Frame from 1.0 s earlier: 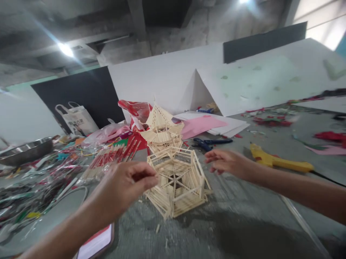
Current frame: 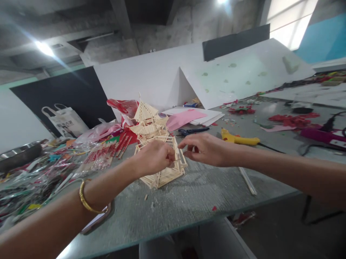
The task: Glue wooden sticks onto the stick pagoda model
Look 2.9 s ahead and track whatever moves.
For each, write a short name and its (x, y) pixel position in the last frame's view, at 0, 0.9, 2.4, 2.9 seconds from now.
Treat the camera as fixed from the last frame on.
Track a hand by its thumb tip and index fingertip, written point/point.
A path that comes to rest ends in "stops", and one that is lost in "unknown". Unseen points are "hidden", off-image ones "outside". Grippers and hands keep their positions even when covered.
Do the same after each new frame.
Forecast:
thin wooden stick: hidden (176, 156) hidden (168, 204)
blue-handled cutting pliers: (189, 132) (189, 132) (190, 125) (217, 182)
right hand: (188, 153)/(180, 152) (186, 159)/(178, 159) (198, 134)/(199, 135) (247, 213)/(235, 198)

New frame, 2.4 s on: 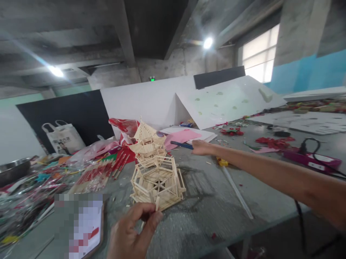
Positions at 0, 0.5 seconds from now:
blue-handled cutting pliers: (185, 145) (211, 204)
right hand: (192, 155)/(193, 155) (235, 233)/(226, 219)

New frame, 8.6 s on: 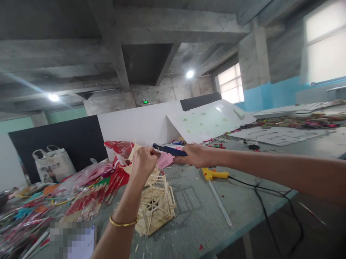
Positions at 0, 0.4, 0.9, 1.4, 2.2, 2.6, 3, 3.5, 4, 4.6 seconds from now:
blue-handled cutting pliers: hidden hidden (158, 149) (159, 147) (168, 150) (173, 141) (179, 142) (174, 146) (179, 143) (182, 142)
left hand: (158, 154)/(159, 157) (154, 152)/(154, 155) (153, 149)/(152, 153) (149, 146)/(148, 148) (150, 149)/(150, 153) (148, 148)/(148, 151) (149, 149)/(149, 151) (150, 150)/(150, 154) (155, 150)/(155, 153) (156, 150)/(156, 153)
right hand: (172, 160)/(186, 163) (171, 159)/(184, 163) (168, 154)/(180, 155) (160, 154)/(172, 155) (164, 159)/(180, 165) (165, 159)/(175, 155) (167, 160)/(178, 156) (165, 157)/(177, 154) (169, 157)/(180, 152) (169, 156)/(181, 152)

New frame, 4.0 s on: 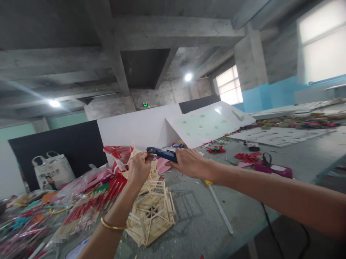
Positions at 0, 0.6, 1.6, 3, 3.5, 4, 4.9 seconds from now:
thin wooden stick: hidden hidden hidden (153, 186) (165, 202) (166, 201) (167, 199)
blue-handled cutting pliers: (165, 155) (167, 154) (172, 152) (173, 175) (177, 176) stops
yellow hot glue gun: (209, 182) (209, 182) (209, 182) (209, 182) (209, 175) (213, 178) (203, 194)
left hand: (151, 156)/(153, 158) (153, 155)/(153, 159) (155, 154)/(155, 157) (155, 187)/(153, 195) (166, 202)/(165, 205) (168, 203)/(168, 204) (168, 200)/(169, 203)
right hand: (165, 163)/(177, 157) (166, 162)/(178, 157) (172, 161)/(182, 157) (174, 172)/(176, 169) (216, 180)/(215, 183) (214, 192)/(209, 188) (208, 220)/(214, 212)

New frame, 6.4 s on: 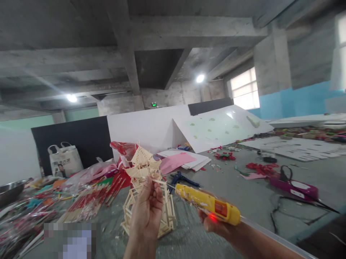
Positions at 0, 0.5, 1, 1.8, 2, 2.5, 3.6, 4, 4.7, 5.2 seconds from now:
thin wooden stick: (157, 181) (159, 182) (158, 181) (160, 186) (164, 191) (160, 206) (161, 196) (160, 196) hidden hidden
yellow hot glue gun: (210, 204) (208, 201) (207, 202) (212, 165) (212, 169) (213, 182) stops
left hand: (150, 182)/(150, 180) (151, 183)/(152, 180) (150, 183)/(150, 181) (161, 181)/(159, 186) (164, 192)/(161, 194) (159, 208)/(158, 212) (155, 207)/(154, 216) (152, 208)/(152, 215) stops
right hand: (202, 222)/(201, 218) (201, 219)/(198, 214) (199, 222)/(197, 216) (213, 169)/(217, 173) unknown

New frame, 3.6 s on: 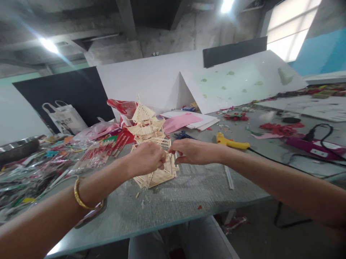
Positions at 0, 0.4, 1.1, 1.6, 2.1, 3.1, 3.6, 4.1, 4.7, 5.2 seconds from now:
left hand: (161, 163)/(160, 170) (158, 162)/(158, 168) (158, 162)/(157, 167) (157, 161)/(156, 168) (157, 161)/(157, 167) (149, 165)/(149, 171) (149, 159)/(149, 162) (120, 216)/(122, 210) (133, 170)/(135, 164) (135, 173)/(136, 167)

